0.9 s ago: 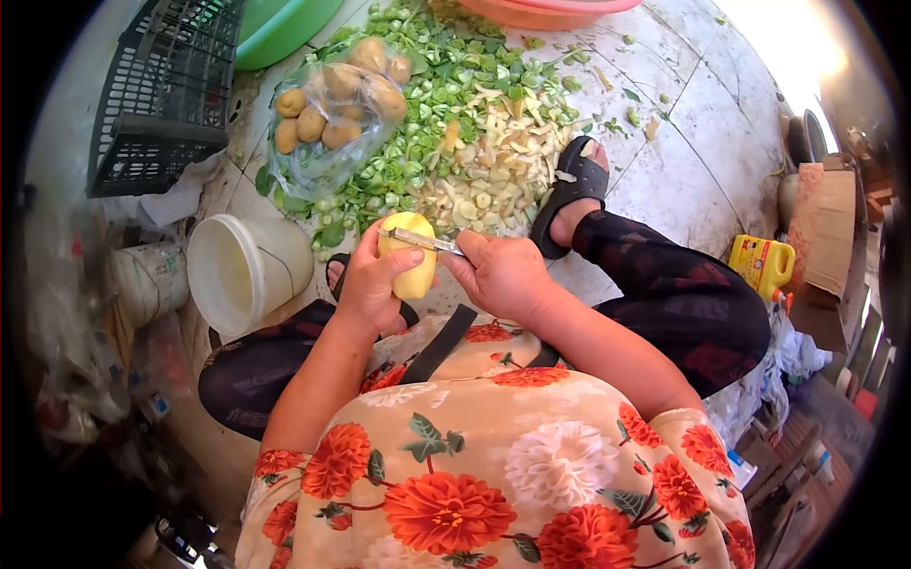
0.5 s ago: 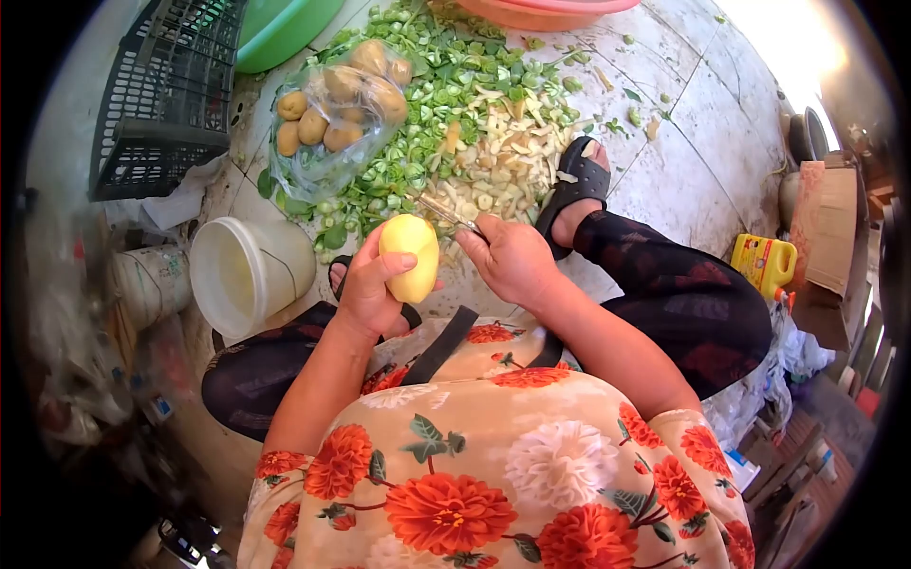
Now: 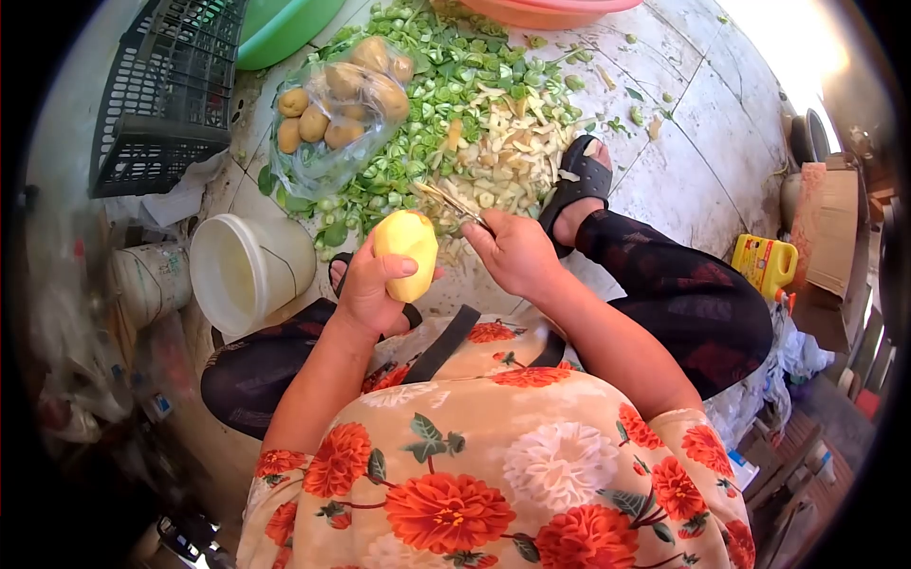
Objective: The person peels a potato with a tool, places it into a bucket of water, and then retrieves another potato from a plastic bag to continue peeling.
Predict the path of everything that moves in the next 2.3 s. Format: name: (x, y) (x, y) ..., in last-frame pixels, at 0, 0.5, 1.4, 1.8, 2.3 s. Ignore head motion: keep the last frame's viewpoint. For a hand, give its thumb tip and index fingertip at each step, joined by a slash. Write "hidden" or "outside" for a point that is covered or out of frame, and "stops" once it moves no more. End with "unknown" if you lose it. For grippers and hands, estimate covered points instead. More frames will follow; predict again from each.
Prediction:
metal vegetable peeler: (461, 209) (471, 207) (438, 234) (455, 223) (472, 211)
left hand: (408, 262)/(415, 217) (417, 267)/(423, 225) (402, 255)/(413, 216) (430, 258)/(411, 215) (432, 279)/(411, 214)
right hand: (468, 231)/(485, 239) (475, 226)/(495, 237) (452, 252)/(476, 257) (465, 238)/(486, 246) (478, 231)/(496, 242)

